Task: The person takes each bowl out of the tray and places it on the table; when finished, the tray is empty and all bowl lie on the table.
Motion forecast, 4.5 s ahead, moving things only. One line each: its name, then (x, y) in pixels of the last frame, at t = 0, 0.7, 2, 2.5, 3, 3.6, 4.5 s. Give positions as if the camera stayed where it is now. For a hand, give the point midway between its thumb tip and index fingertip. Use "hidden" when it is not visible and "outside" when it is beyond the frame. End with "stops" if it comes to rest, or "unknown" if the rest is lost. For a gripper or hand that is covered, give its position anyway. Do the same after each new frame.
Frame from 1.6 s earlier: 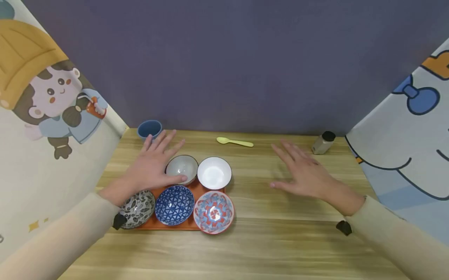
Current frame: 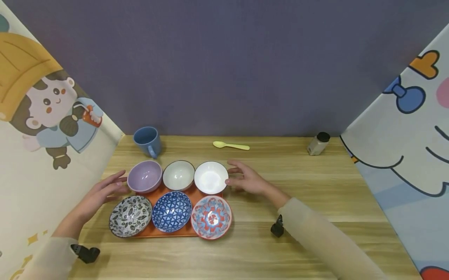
white bowl with dark rim: (211, 178) (211, 178) (211, 178) (211, 178) (213, 177) (226, 169) (251, 161)
purple bowl: (145, 177) (145, 177) (145, 177) (145, 177) (145, 177) (151, 180) (157, 180)
left hand: (122, 178) (127, 180) (127, 185) (126, 185) (127, 187) (130, 188) (133, 190)
right hand: (228, 172) (226, 175) (225, 174) (225, 174) (227, 172) (241, 167) (268, 160)

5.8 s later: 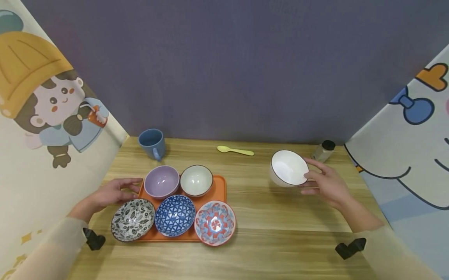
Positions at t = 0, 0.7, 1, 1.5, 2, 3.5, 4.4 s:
white bowl with dark rim: (289, 169) (325, 183) (337, 186) (348, 190) (352, 191) stops
right hand: (308, 166) (345, 182) (359, 188) (370, 194) (375, 196) (379, 186) (264, 170)

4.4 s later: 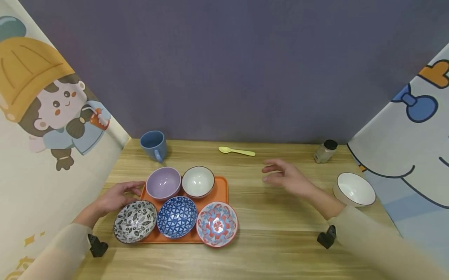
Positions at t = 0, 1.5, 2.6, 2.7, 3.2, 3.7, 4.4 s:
pale gray-green bowl with brown rim: (198, 182) (198, 182) (198, 182) (198, 182) (202, 180) (217, 168) (261, 166)
right hand: (266, 170) (211, 180) (211, 178) (211, 178) (216, 175) (232, 163) (278, 163)

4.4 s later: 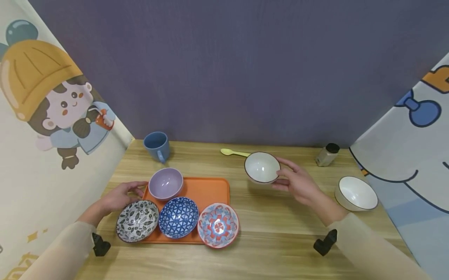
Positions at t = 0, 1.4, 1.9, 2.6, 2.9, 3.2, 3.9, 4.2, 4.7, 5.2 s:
pale gray-green bowl with brown rim: (262, 168) (306, 189) stops
right hand: (280, 166) (326, 190) (328, 191) (326, 193) (327, 194) (330, 187) (269, 160) (233, 159) (194, 166) (184, 173)

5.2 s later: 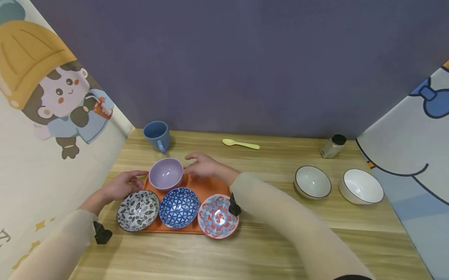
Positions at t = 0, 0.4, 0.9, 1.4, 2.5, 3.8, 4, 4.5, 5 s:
purple bowl: (166, 174) (166, 174) (166, 174) (167, 175) (175, 170) (223, 159) (236, 161) (254, 169) (256, 177)
right hand: (184, 165) (181, 167) (180, 168) (178, 169) (188, 163) (239, 155) (251, 158) (270, 168) (272, 177)

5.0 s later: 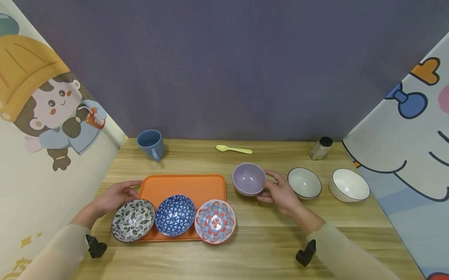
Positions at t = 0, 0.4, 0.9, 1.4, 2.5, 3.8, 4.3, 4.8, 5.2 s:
red and blue floral bowl: (215, 222) (215, 222) (215, 222) (215, 222) (215, 222) (216, 221) (215, 221) (215, 221) (218, 211)
right hand: (266, 179) (270, 182) (271, 183) (272, 184) (245, 209) (229, 215) (228, 217) (229, 215) (234, 205)

